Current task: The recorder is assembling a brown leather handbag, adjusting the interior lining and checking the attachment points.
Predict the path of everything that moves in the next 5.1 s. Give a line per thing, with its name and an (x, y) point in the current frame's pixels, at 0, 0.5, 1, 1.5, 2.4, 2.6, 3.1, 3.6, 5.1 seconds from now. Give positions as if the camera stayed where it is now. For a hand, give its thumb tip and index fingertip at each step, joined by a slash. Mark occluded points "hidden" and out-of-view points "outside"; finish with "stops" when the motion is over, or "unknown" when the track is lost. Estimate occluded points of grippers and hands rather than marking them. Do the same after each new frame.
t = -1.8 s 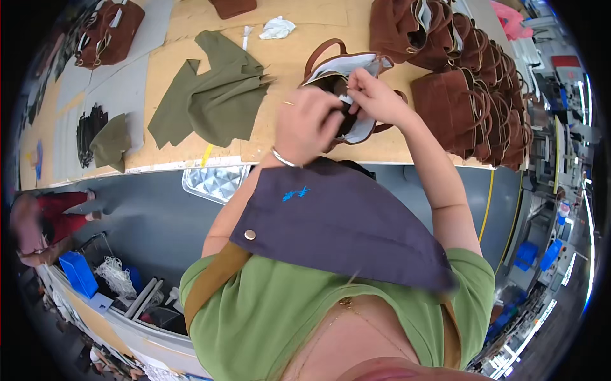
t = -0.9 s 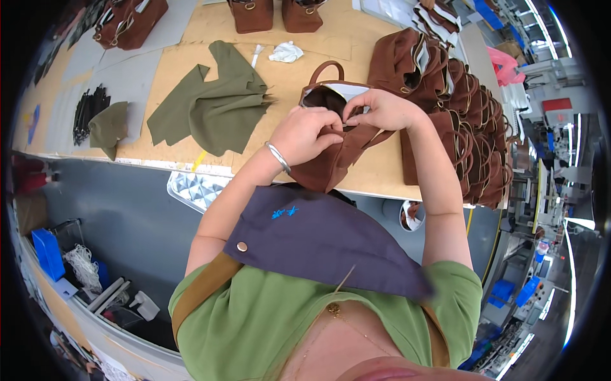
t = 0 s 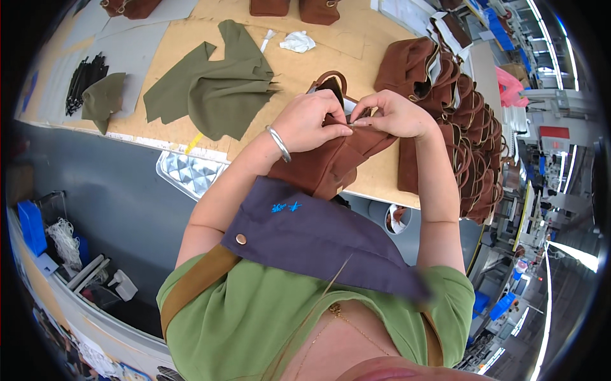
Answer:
left hand: (346, 133)/(337, 124) (345, 132)/(334, 125) (345, 134)/(334, 127) (342, 131)/(331, 127) (340, 131)/(329, 126) (341, 132)/(331, 127) (339, 138)/(337, 126) (337, 130)/(333, 127) (341, 118)/(330, 122)
right hand: (358, 127)/(352, 124) (359, 126)/(350, 124) (363, 129)/(352, 128) (360, 126)/(350, 126) (351, 131)/(348, 128) (353, 134)/(350, 129) (354, 136)/(351, 131) (350, 132)/(347, 125) (353, 112)/(350, 111)

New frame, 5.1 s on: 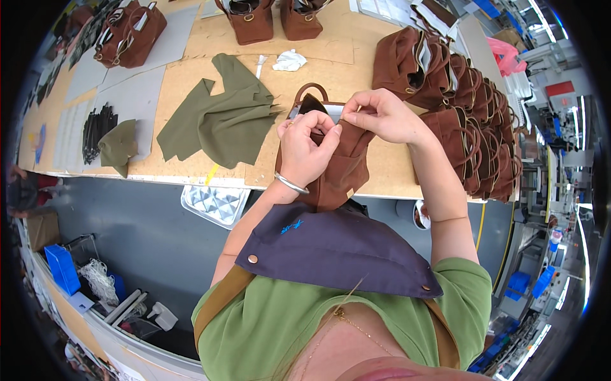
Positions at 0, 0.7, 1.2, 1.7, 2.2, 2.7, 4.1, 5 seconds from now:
brown leather handbag: (329, 154) (329, 154) (329, 154) (327, 151) (327, 135) (340, 121) (348, 145) (344, 147)
left hand: (337, 128)/(328, 133) (338, 130)/(330, 127) (335, 125)/(332, 123) (302, 139)/(320, 129) (286, 111)/(289, 102) (320, 140)/(327, 141) (336, 131)/(340, 122) (332, 136)/(328, 126)
right hand: (346, 120)/(344, 119) (345, 119)/(347, 119) (343, 117)/(345, 116) (334, 113)/(334, 114) (360, 120)/(360, 112) (366, 139)/(369, 128) (354, 138)/(354, 136) (352, 140)/(345, 137)

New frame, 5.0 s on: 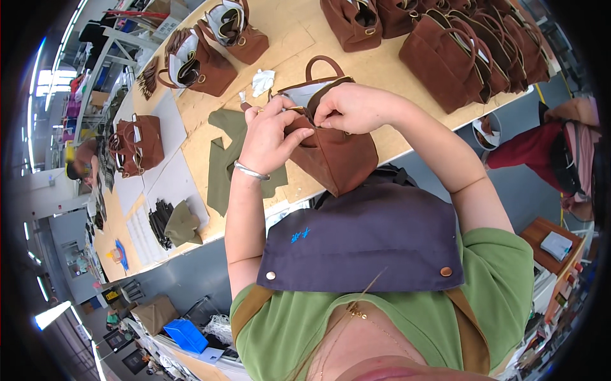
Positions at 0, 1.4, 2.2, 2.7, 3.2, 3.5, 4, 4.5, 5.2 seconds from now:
left hand: (309, 136)/(301, 129) (307, 122)/(298, 119) (313, 117)/(302, 119) (312, 118)/(300, 120) (304, 120)/(302, 115) (302, 118)/(301, 118) (309, 118)/(307, 117) (321, 114)/(315, 113) (327, 113)/(324, 105)
right hand: (329, 126)/(324, 126) (326, 120)/(324, 122) (329, 121)/(330, 120) (328, 123)/(329, 121) (324, 125)/(328, 122) (318, 132)/(324, 126) (319, 131)/(326, 129) (330, 123)/(337, 123) (337, 112)/(333, 115)

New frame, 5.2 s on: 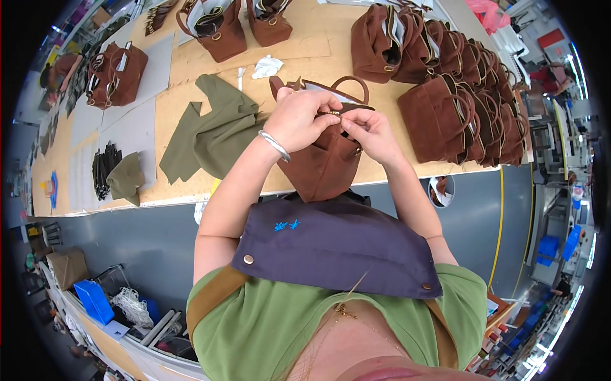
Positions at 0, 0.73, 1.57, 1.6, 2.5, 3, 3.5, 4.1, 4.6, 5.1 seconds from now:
brown leather handbag: (322, 143) (322, 143) (320, 149) (319, 149) (315, 150) (315, 152) (313, 153) (311, 152) (316, 125) (326, 132)
left hand: (334, 119)/(333, 111) (327, 128)/(322, 127) (313, 140)/(310, 133) (313, 141)/(310, 134) (301, 136)/(296, 136) (306, 143)/(304, 141) (307, 137)/(305, 142) (298, 148)/(300, 146) (282, 156)/(279, 138) (295, 132)/(284, 103)
right hand: (341, 122)/(335, 123) (348, 153)/(353, 129) (339, 125)/(334, 123) (338, 124)/(333, 122) (339, 135)/(332, 129) (334, 137)/(332, 136) (331, 136)/(330, 135) (333, 144)/(329, 141) (360, 114)/(368, 99) (349, 119)/(330, 110)

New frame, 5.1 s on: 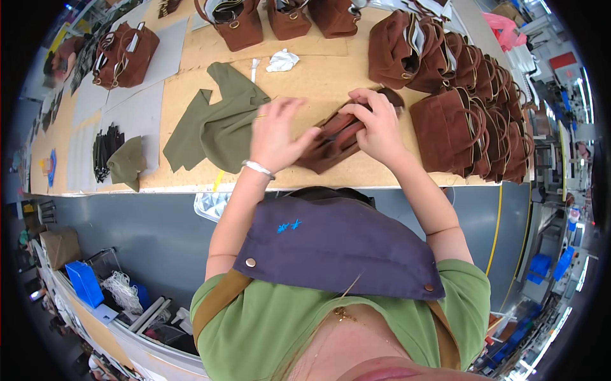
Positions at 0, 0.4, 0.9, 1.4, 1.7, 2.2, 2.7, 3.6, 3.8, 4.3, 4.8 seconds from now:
left hand: (310, 130)/(302, 100) (288, 119)/(291, 114) (308, 143)/(310, 128) (293, 145)/(289, 139) (321, 160)/(324, 149) (334, 149)/(327, 141) (328, 163)/(333, 151) (323, 149)/(336, 139) (321, 156)/(330, 149) (317, 135)/(317, 134) (323, 136)/(319, 135)
right hand: (365, 123)/(348, 112) (409, 128)/(398, 122) (332, 142)/(330, 138) (343, 153)/(342, 147) (354, 142)/(352, 141) (350, 159)/(353, 152) (358, 154)/(357, 146) (367, 163)/(370, 154) (367, 156)/(372, 151) (361, 147)/(362, 147) (351, 159)/(354, 155)

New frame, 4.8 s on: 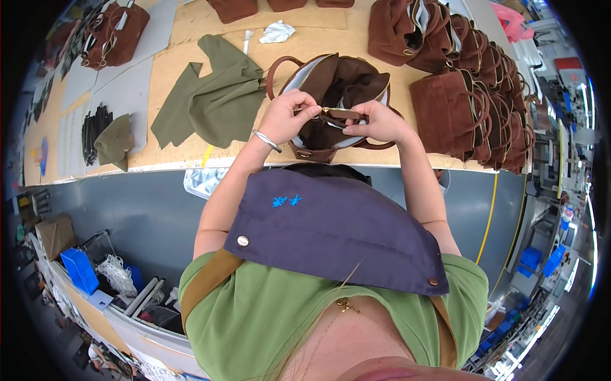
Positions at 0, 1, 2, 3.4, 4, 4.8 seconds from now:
brown leather handbag: (336, 106) (333, 109) (320, 117) stops
left hand: (317, 108)/(313, 108) (299, 118)/(302, 107) (296, 77)/(317, 55) (302, 87)/(302, 92) (309, 93)/(308, 92) (308, 92)/(310, 97)
right hand: (347, 134)/(351, 130) (358, 118)/(358, 116) (329, 159)/(339, 159) (316, 91)/(313, 82) (319, 96)/(319, 90) (317, 107)/(319, 101)

